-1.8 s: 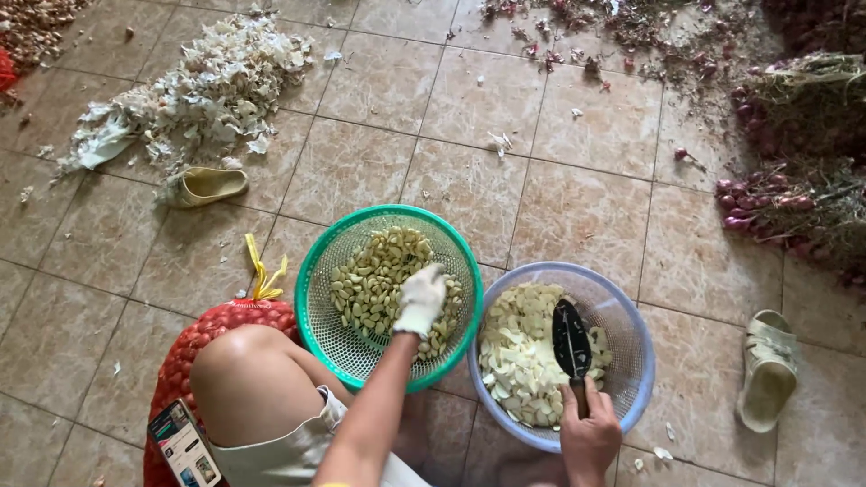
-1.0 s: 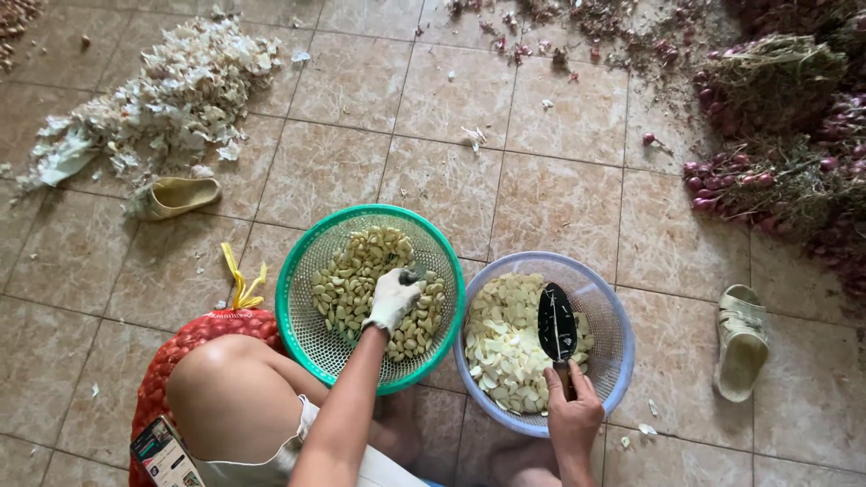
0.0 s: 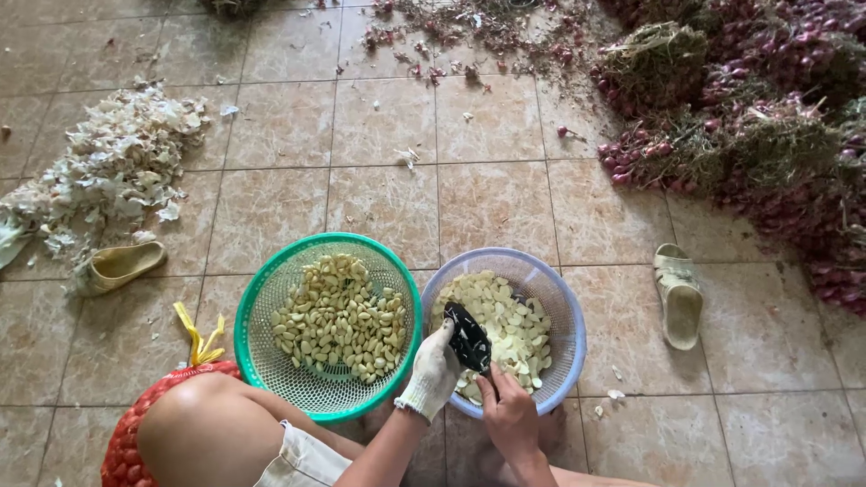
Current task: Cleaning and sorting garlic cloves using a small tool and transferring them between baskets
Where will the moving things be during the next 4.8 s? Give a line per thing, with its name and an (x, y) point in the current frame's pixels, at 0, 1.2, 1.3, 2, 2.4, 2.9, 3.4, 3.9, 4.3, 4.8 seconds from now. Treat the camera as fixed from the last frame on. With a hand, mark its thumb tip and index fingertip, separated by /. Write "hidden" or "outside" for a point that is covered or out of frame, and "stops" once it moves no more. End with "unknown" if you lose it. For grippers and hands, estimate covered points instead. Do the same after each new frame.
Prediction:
black hand slicer with wooden handle: (471, 346) (488, 334) (477, 343) (483, 338) (487, 335) (487, 328) (514, 325) stops
left hand: (450, 322)/(463, 320) (453, 311)/(484, 308) (451, 304)/(481, 304) (459, 306)/(491, 305) (447, 301)/(486, 303) (451, 314)/(489, 317) (501, 333)/(502, 333) (362, 279)/(358, 273) (334, 285)/(337, 288) (376, 291)/(378, 293)
right hand: (478, 380)/(490, 360) (490, 370)/(500, 354) (482, 379)/(493, 362) (490, 374)/(501, 359) (491, 376)/(502, 362) (493, 366)/(505, 350) (515, 364)/(531, 344) (511, 357)/(529, 336) (510, 357)/(528, 338) (509, 356)/(526, 343)

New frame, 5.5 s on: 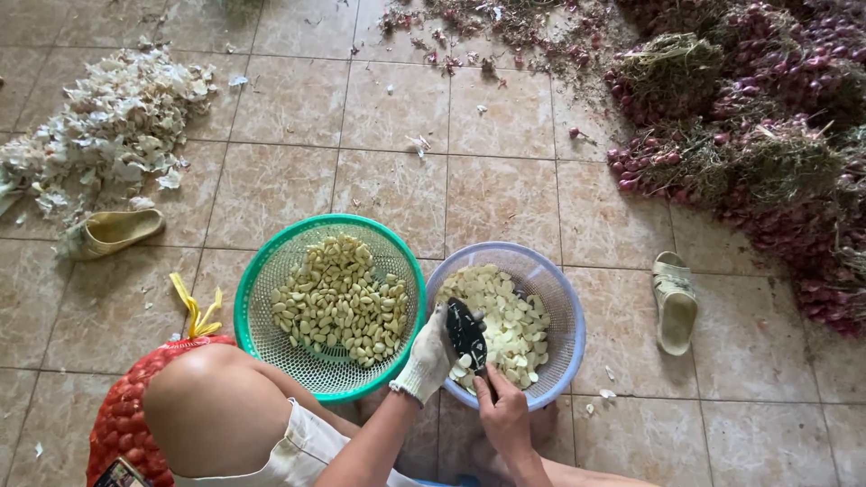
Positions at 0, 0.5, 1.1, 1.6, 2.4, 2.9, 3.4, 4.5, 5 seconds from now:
black hand slicer with wooden handle: (468, 344) (486, 325) (472, 344) (480, 335) (504, 319) (493, 326) (502, 314) (551, 333) (610, 333)
lavender plastic basket of garlic slices: (503, 326) (503, 326) (503, 326) (503, 326) (503, 326) (503, 326) (503, 326) (502, 327) (515, 309)
left hand: (442, 306)/(464, 301) (453, 318)/(477, 313) (447, 307)/(476, 305) (454, 305)/(484, 306) (470, 316)/(497, 317) (475, 313)/(482, 317) (495, 325)/(501, 324) (426, 361)/(419, 359) (468, 330)/(457, 334)
right hand: (475, 381)/(486, 362) (487, 360)/(495, 352) (481, 378)/(483, 363) (488, 372)/(494, 359) (503, 353)/(514, 345) (497, 361)/(507, 348) (505, 357)/(521, 334) (537, 365)/(545, 370) (576, 354)/(586, 350)

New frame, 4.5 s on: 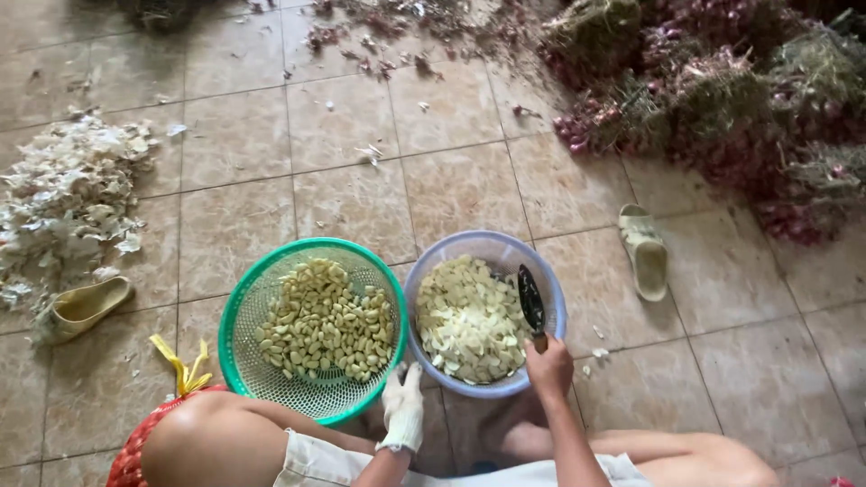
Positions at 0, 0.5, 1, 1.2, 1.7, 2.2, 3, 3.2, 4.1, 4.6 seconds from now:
black hand slicer with wooden handle: (533, 307) (587, 294) (579, 296) (590, 298) (596, 310) (594, 298) (529, 291) (490, 288) (516, 299) (482, 318)
lavender plastic basket of garlic slices: (484, 313) (492, 292) (492, 309) (487, 311) (493, 320) (497, 316) (485, 320) stops
left hand: (417, 362)/(412, 361) (450, 323)/(443, 329) (446, 354)/(441, 365) (439, 357)/(432, 361) (441, 365)/(436, 358) (368, 325)/(365, 324) (373, 306)/(365, 298) (373, 335)/(369, 343) (372, 299)/(370, 298) (460, 367)/(461, 344)
right hand: (526, 341)/(535, 343) (559, 322)/(568, 316) (555, 330)/(564, 323) (562, 328)/(577, 330) (565, 346)/(571, 346) (564, 333)/(580, 336) (507, 328)/(515, 313) (473, 328)/(477, 310) (493, 338)/(496, 331) (462, 358)/(465, 359)

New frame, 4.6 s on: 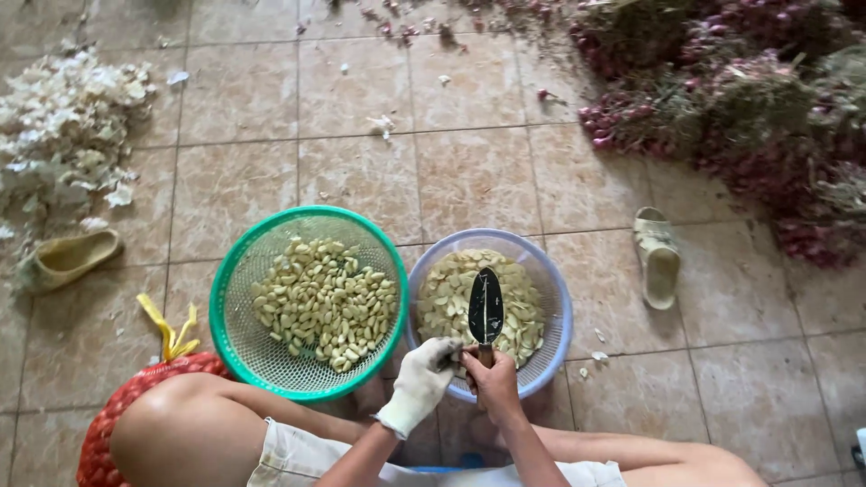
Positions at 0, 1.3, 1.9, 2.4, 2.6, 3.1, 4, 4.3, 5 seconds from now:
black hand slicer with wooden handle: (486, 315) (469, 322) (464, 329) (479, 313) (475, 323) (485, 316) (484, 314) (488, 314) (488, 306)
left hand: (459, 364)/(463, 341) (437, 310)/(460, 303) (434, 302)/(460, 302) (444, 305)/(469, 305) (448, 304)/(470, 303) (448, 308)/(478, 312) (467, 309)/(475, 334) (478, 326)/(479, 331) (349, 291)/(352, 292)
right hand: (462, 354)/(464, 356) (477, 354)/(479, 343) (476, 362)/(482, 347) (487, 348)/(493, 334) (483, 358)/(491, 343) (492, 350)/(503, 335) (492, 352)/(502, 333) (495, 350)/(506, 327) (494, 343)/(506, 323)

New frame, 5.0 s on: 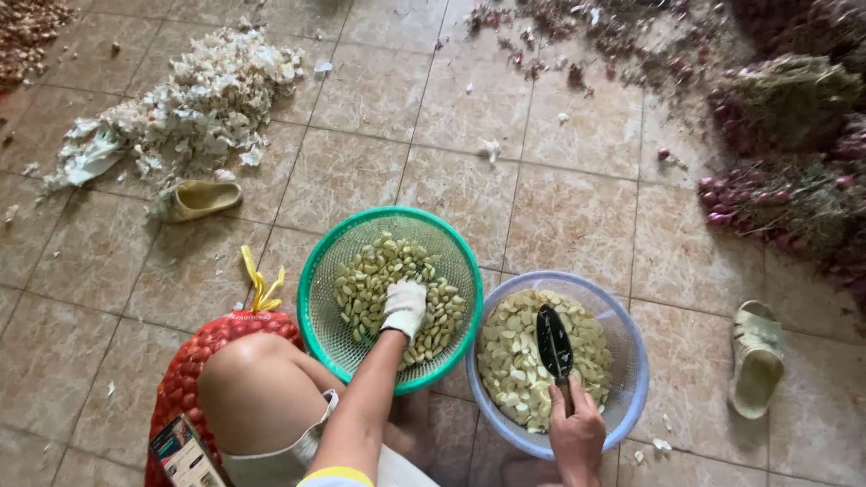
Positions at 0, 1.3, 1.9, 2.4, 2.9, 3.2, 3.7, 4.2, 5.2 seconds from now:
black hand slicer with wooden handle: (555, 352) (543, 349) (533, 354) (542, 364) (567, 367) (565, 368) (562, 367) (559, 366) (552, 373)
left hand: (418, 295)/(420, 296) (510, 355)/(513, 348) (521, 368)/(521, 376) (505, 332)/(515, 330) (509, 335)/(521, 328) (516, 347)/(522, 329) (522, 344)/(521, 329) (508, 334)/(520, 332) (554, 355)/(565, 355)
right hand: (552, 391)/(570, 375) (521, 389)/(529, 387) (522, 393)/(527, 392) (540, 405)/(542, 397) (561, 405)/(552, 399) (559, 406)/(552, 395) (556, 405)/(546, 403) (554, 405)/(543, 406) (547, 416)/(560, 402)

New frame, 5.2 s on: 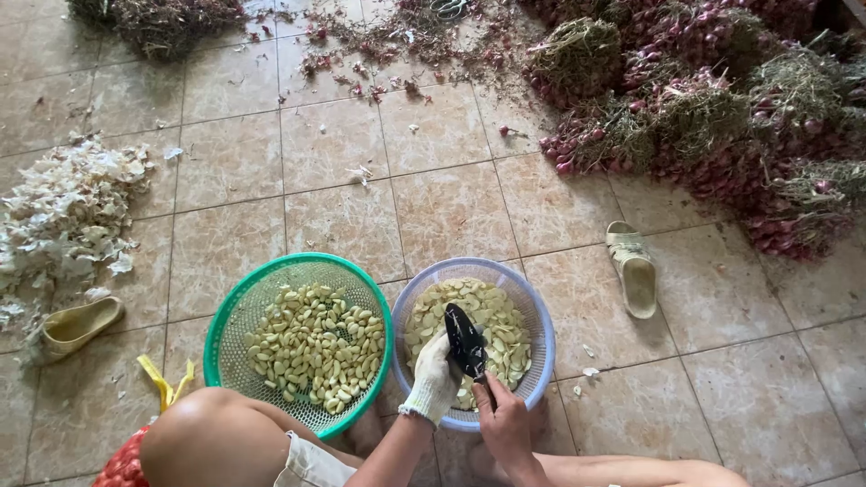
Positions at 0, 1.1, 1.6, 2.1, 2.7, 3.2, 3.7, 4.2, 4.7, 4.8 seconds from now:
black hand slicer with wooden handle: (468, 348) (458, 351) (454, 358) (456, 346) (454, 349) (491, 345) (499, 344) (520, 338) (522, 351) (527, 351)
left hand: (459, 330)/(468, 327) (430, 325)/(452, 324) (426, 322)/(451, 320) (435, 328)/(446, 322) (422, 320)/(455, 315) (450, 324)/(455, 319) (468, 332)/(472, 320) (451, 334)/(453, 325) (511, 324)/(518, 320) (524, 328)/(527, 330)
right hand: (474, 387)/(485, 370) (466, 386)/(476, 368) (463, 391)/(471, 374) (464, 380)/(477, 362) (463, 386)/(474, 368) (498, 382)/(498, 375) (501, 386)/(517, 366) (518, 380)/(537, 364) (522, 396)/(536, 378) (524, 394)/(538, 377)

